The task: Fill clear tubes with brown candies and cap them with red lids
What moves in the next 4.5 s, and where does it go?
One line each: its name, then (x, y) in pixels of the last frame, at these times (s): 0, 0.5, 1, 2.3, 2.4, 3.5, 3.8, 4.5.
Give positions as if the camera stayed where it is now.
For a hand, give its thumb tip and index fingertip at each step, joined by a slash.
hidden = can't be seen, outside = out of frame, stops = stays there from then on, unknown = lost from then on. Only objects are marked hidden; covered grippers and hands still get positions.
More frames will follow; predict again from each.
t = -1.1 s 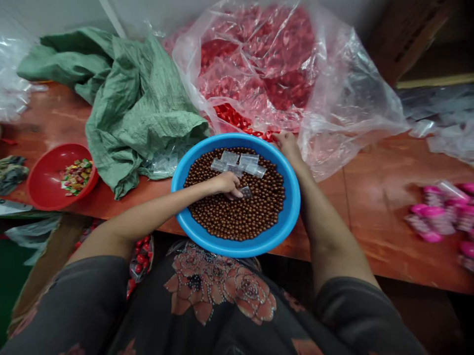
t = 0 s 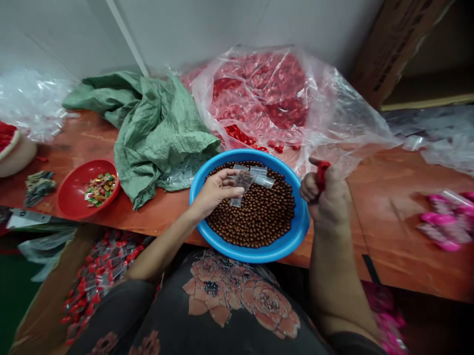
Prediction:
clear plastic tube: (242, 180) (234, 191) (230, 202) (242, 217) (241, 218) (230, 227) (220, 224) (216, 220)
red lid: (321, 175) (262, 184) (253, 193) (257, 211) (253, 207) (240, 210) (236, 210) (233, 201)
left hand: (246, 190)/(241, 174) (237, 200)/(236, 186) (233, 207)/(238, 193) (243, 215)/(247, 206) (244, 215)/(247, 206) (235, 199)/(247, 205) (230, 197)/(243, 199) (206, 181)/(236, 189)
right hand: (326, 165)/(307, 161) (262, 183)/(261, 178) (246, 199)/(245, 177) (256, 199)/(250, 193) (251, 201)/(246, 196) (231, 229)/(234, 195) (234, 230)/(237, 205) (252, 219)/(249, 221)

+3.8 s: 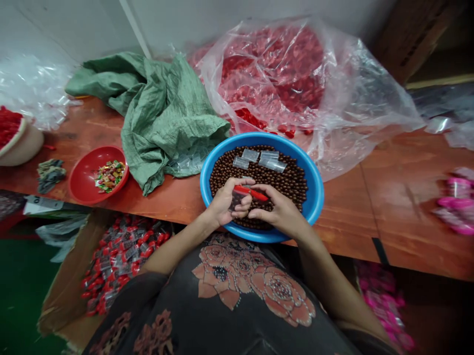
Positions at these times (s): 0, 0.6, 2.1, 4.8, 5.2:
clear plastic tube: (238, 200) (236, 196) (244, 195) hidden (177, 194)
red lid: (248, 192) (246, 182) (250, 188) hidden (182, 187)
clear plastic tube: (247, 181) (247, 181) (247, 181) (244, 184) (267, 185)
left hand: (243, 178)/(256, 181) (219, 162)/(249, 171) (241, 166)/(258, 174) (241, 189)/(246, 185) (263, 192)/(266, 187)
right hand: (246, 211)/(249, 187) (263, 203)/(259, 205) (256, 198)/(255, 183) unknown

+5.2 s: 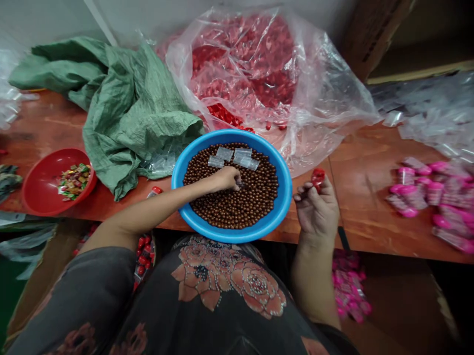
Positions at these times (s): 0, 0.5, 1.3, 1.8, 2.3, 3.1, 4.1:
clear plastic tube: (241, 184) (247, 183) (228, 191) (226, 193) (223, 195) (216, 202) (221, 202)
red lid: (318, 178) (305, 193) (254, 185) (239, 185) (234, 187) (234, 191) (227, 189)
left hand: (238, 191)/(240, 186) (241, 191)/(246, 181) (221, 200)/(229, 185) (224, 200)/(230, 188) (218, 198)/(226, 190) (213, 182)/(227, 188) (215, 181)/(226, 177)
right hand: (311, 188)/(316, 176) (309, 189)/(303, 181) (239, 193)/(238, 169) (230, 193)/(226, 168) (217, 205)/(223, 175) (220, 210)/(222, 185) (210, 210)/(214, 188)

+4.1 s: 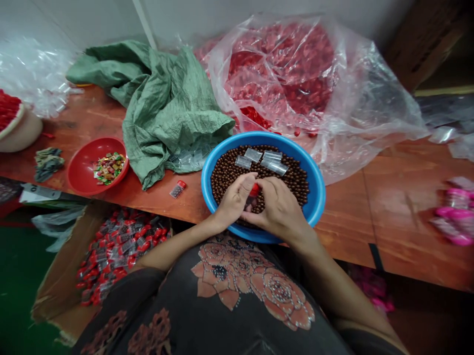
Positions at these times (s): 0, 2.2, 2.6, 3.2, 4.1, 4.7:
clear plastic tube: (250, 200) (161, 187) stops
red lid: (254, 189) (169, 183) stops
clear plastic tube: (244, 162) (247, 161) (254, 180) (245, 182) (257, 199) (268, 197)
red lid: hidden hidden (305, 140) (334, 183) (334, 203) (337, 201)
left hand: (253, 177)/(260, 175) (242, 168)/(245, 163) (249, 188)/(253, 180) (244, 186)/(245, 184) (261, 197)/(257, 193) (261, 201)/(265, 198)
right hand: (243, 206)/(250, 185) (275, 139)/(272, 135) (301, 146)/(304, 144) (347, 184)/(357, 187) (332, 207)/(334, 191) (341, 204)/(332, 196)

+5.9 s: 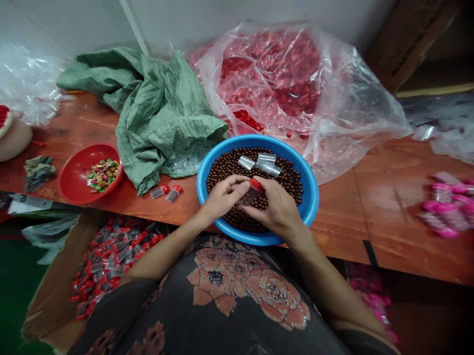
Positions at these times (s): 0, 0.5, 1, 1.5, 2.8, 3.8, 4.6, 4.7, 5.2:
clear plastic tube: (250, 195) (244, 200) (241, 202) (238, 203) hidden hidden hidden hidden (160, 202)
red lid: (256, 184) (246, 189) (247, 182) (243, 191) hidden hidden (165, 194) stops
clear plastic tube: (247, 163) (247, 163) (247, 163) (247, 163) (247, 163) (243, 175) (265, 191) (266, 192) (262, 190)
red lid: hidden hidden hidden hidden hidden hidden (353, 179) (354, 185) (332, 187)
left hand: (250, 184)/(255, 183) (242, 174)/(255, 172) (251, 184)/(256, 175) (239, 172)/(254, 177) unknown
right hand: (242, 204)/(251, 177) (241, 208)/(243, 184) (239, 209)/(248, 177) (232, 210)/(239, 180) (302, 152)/(301, 143) (286, 146)/(285, 146) (347, 182)/(372, 164) (347, 188)/(372, 168) (333, 189)/(323, 176)

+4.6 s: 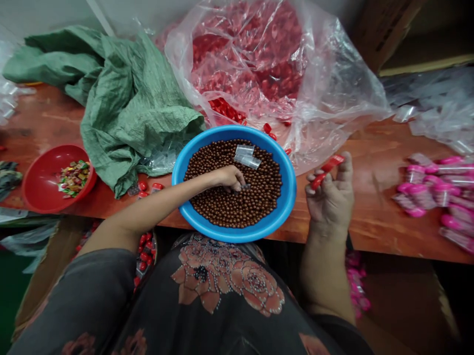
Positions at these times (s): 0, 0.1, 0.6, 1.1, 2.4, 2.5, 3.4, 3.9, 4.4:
clear plastic tube: (245, 185) (246, 186) (238, 187) (236, 188) (222, 193) (223, 194) (215, 206) stops
red lid: (326, 171) (326, 176) (302, 181) (255, 179) (234, 188) (233, 187) (220, 192) (229, 197) (226, 192)
left hand: (239, 192)/(245, 188) (239, 191)/(245, 190) (234, 189)/(241, 182) (231, 194)/(238, 180) (222, 195)/(230, 186) (221, 194)/(229, 185) (217, 182)/(228, 184) (234, 207)/(237, 184) (222, 181)/(235, 186)
right hand: (320, 174)/(344, 154) (319, 180)/(343, 158) (302, 184)/(294, 170) (253, 187)/(248, 173) (236, 195)/(227, 185) (232, 197)/(227, 181) (213, 209)/(217, 189) (223, 215)/(226, 188) (215, 214)/(219, 183)

